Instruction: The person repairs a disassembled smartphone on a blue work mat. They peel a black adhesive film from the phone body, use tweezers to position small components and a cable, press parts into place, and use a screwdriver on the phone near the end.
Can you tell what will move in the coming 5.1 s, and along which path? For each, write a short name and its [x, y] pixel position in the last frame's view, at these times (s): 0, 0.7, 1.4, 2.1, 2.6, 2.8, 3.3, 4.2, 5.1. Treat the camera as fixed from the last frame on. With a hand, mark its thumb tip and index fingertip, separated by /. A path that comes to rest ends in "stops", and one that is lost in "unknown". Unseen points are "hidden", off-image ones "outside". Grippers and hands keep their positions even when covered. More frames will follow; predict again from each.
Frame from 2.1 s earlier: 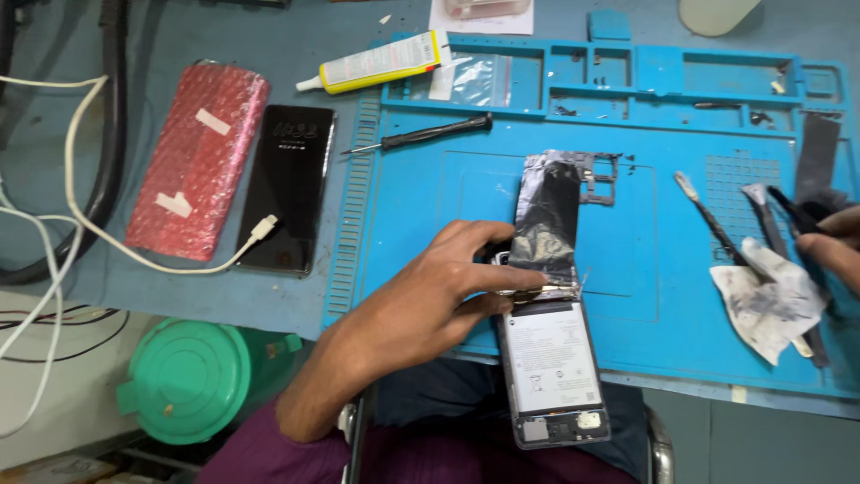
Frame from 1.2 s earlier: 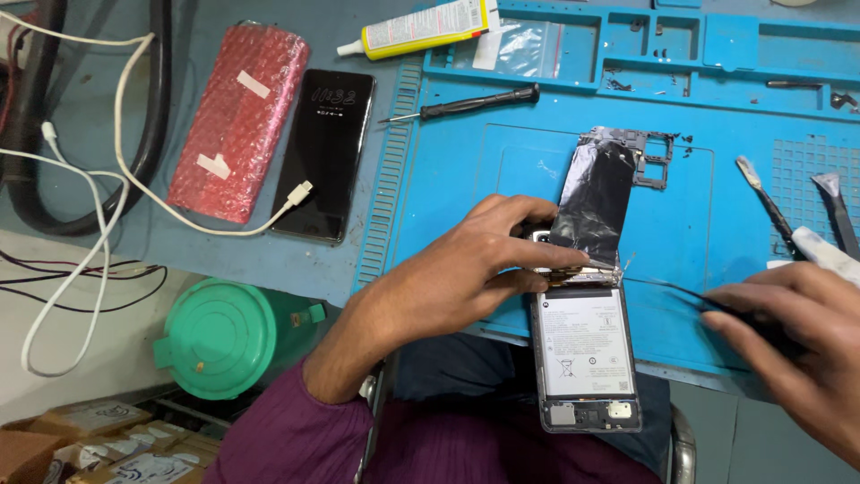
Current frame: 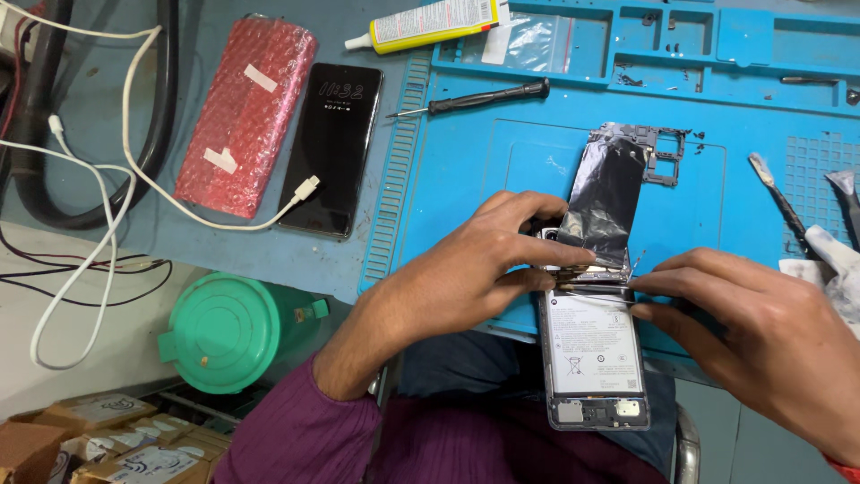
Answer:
black tweezers: [645, 294] [672, 299] [680, 293] [705, 321] [671, 364] [675, 378] [656, 366] [660, 360] [679, 354]
left hand: [549, 290]/[593, 260] [550, 289]/[595, 259] [548, 287]/[600, 254] [554, 292]/[583, 220] [554, 298]/[598, 211] [555, 299]/[599, 214] [552, 293]/[602, 210] [549, 286]/[602, 202] [553, 280]/[600, 193]
right hand: [652, 319]/[647, 286] [666, 315]/[672, 287] [674, 311]/[658, 282] [655, 335]/[652, 280] [614, 345]/[596, 286] [622, 343]/[607, 289] [606, 340]/[589, 284] [624, 336]/[602, 283] [624, 319]/[627, 273]

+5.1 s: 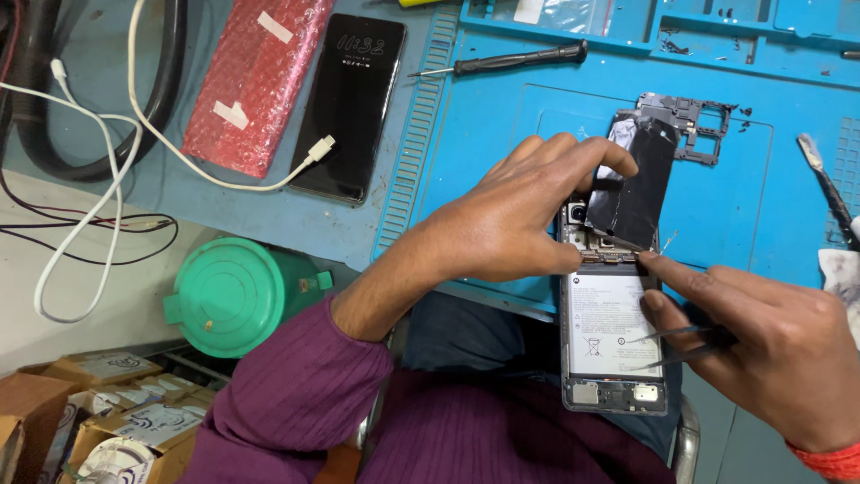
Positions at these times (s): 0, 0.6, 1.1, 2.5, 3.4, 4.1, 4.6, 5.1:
opened smartphone with attached black film: [611, 301] [612, 303] [611, 306] [640, 319] [609, 338] [609, 334] [611, 332] [607, 343]
black tweezers: [699, 342] [713, 356] [714, 331] hidden [798, 233] [787, 279] [780, 314] [760, 330]
left hand: [571, 261]/[628, 170] [578, 265]/[622, 166] [583, 265]/[621, 166] [586, 374]/[554, 274] [575, 394]/[543, 305] [571, 411]/[540, 322] [575, 408]/[551, 327] [586, 419]/[577, 336]
right hand: [642, 303]/[649, 256] [663, 313]/[666, 266] [647, 300]/[644, 255] [724, 259]/[753, 182] [766, 266]/[791, 232] [808, 278]/[820, 267] [783, 330]/[780, 300] [765, 341]/[783, 344]

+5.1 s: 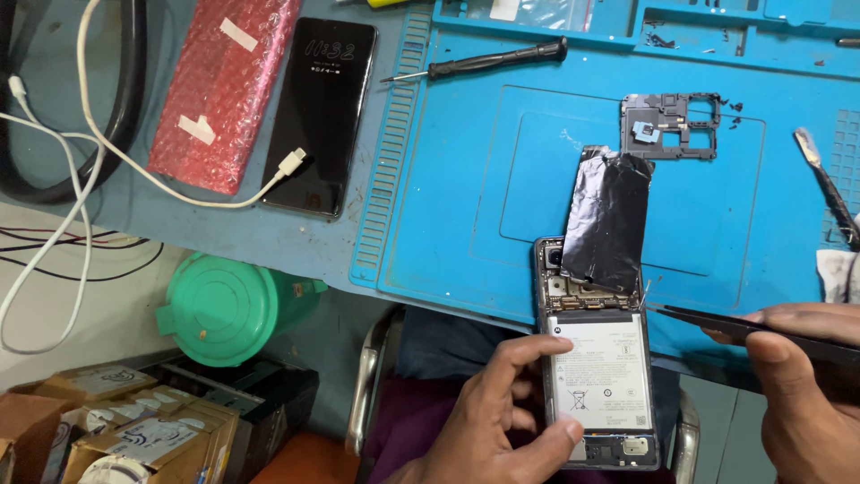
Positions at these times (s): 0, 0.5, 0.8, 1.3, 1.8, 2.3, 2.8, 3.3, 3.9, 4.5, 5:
black tweezers: [752, 331] [750, 320] [748, 315] [748, 322] [756, 317] [757, 297] [759, 264] [748, 250] [750, 244] [760, 270] [761, 276]
left hand: [574, 428]/[566, 342] [583, 401]/[577, 319] [578, 393]/[557, 306] [540, 394]/[549, 351] [570, 435]/[587, 379] outside/[605, 369] [589, 377]/[610, 362] stops
right hand: [758, 342]/[776, 344] [752, 319]/[762, 317] [757, 311]/[760, 310] [711, 326]/[725, 325] [740, 315]/[735, 313] [754, 286]/[743, 287] [757, 255]/[740, 259] [741, 242]/[727, 254] [742, 236]/[732, 252] [763, 257]/[747, 264] [771, 265]/[758, 260]

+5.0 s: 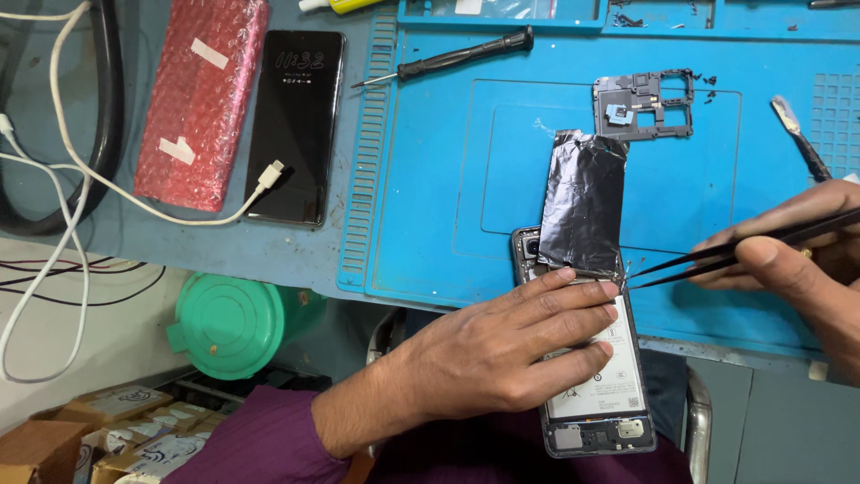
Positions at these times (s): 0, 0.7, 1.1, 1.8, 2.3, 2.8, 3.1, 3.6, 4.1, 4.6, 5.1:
opened smartphone with attached black film: [583, 340] [584, 338] [584, 339] [584, 339] [585, 340] [583, 339] [584, 339] [587, 337] [588, 339] [636, 317] [614, 307]
black tweezers: [747, 247] [749, 246] [751, 270] [754, 296] [753, 265] [767, 266] [747, 278] [705, 303] [716, 369] [788, 370] [816, 278]
left hand: [582, 365]/[600, 347] [582, 367]/[599, 346] [581, 366]/[599, 345] [581, 368]/[599, 347] [582, 369]/[600, 349] [582, 369]/[597, 350] [586, 365]/[595, 357] [596, 361]/[593, 367] [587, 371]/[608, 380] [531, 316]/[512, 248] [593, 314]/[583, 194]
right hand: [755, 235]/[743, 231] [733, 239]/[734, 233] [714, 283]/[708, 264] [726, 288]/[718, 290] [763, 261]/[752, 248] [799, 256]/[770, 256] [766, 294]/[747, 269] [667, 306]/[644, 262] [652, 388]/[656, 362] [682, 376]/[678, 332] [705, 276]/[725, 201]

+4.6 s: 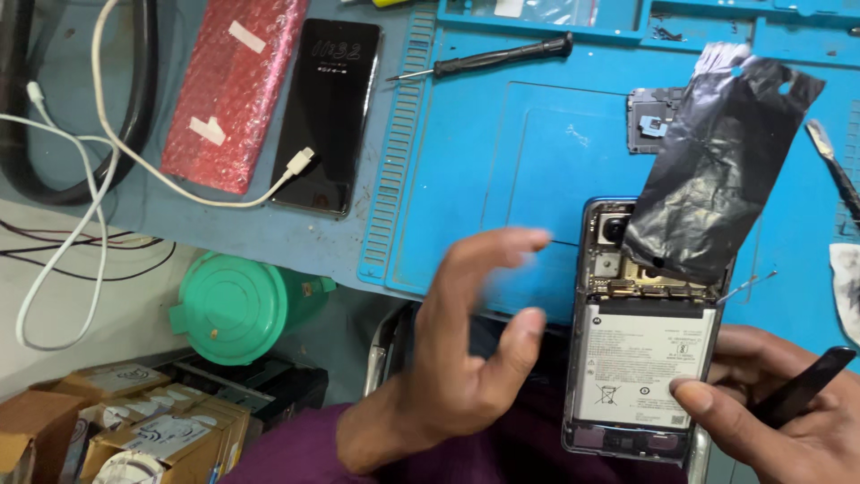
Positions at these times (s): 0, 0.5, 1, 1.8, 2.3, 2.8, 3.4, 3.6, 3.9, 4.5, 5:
opened smartphone with attached black film: [644, 331] [634, 318] [641, 316] [627, 331] [615, 320] [611, 317] [619, 340] [610, 337] [603, 333] [610, 335] [602, 339]
black tweezers: [795, 394] [838, 303] [841, 284] [797, 276] [796, 277] [780, 293] hidden hidden hidden hidden hidden
left hand: [551, 322]/[542, 252] [612, 324]/[608, 204] [600, 320]/[603, 206] [585, 282]/[586, 278] [583, 259]/[594, 242] [578, 256]/[593, 219] [580, 308]/[603, 233] [580, 301]/[597, 229] [575, 294]/[594, 230] [575, 300]/[596, 228] [590, 303]/[600, 233]
right hand: [688, 393]/[685, 348] [724, 294]/[748, 220] [730, 271]/[718, 231] [676, 284]/[672, 274] [693, 284]/[715, 213] [661, 314]/[726, 196] [692, 267]/[707, 318] [679, 273]/[685, 310] [673, 280]/[677, 307] [677, 278]/[714, 346] [667, 289]/[681, 324]

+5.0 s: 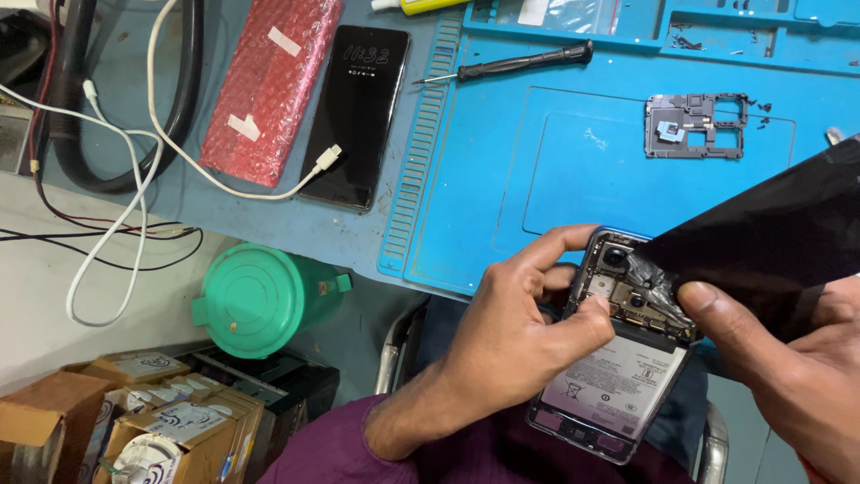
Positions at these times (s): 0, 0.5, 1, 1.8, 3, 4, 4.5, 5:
opened smartphone with attached black film: [621, 346] [624, 344] [615, 347] [607, 344] [604, 353] [605, 282] [617, 240] [641, 247]
black tweezers: hidden hidden hidden hidden [757, 304] [740, 303] [705, 264] hidden
left hand: [608, 306]/[620, 238] [610, 309]/[615, 234] [630, 328]/[617, 240] [640, 328]/[616, 243] [646, 332]/[605, 225] [587, 266]/[525, 171] [582, 266]/[541, 183] [554, 305]/[591, 247]
right hand: [690, 298]/[703, 335] [687, 299]/[697, 320] [682, 305]/[691, 330] [663, 295]/[658, 275] [656, 287]/[650, 267] [635, 337]/[658, 245] [658, 312]/[680, 189] [713, 326]/[708, 254]

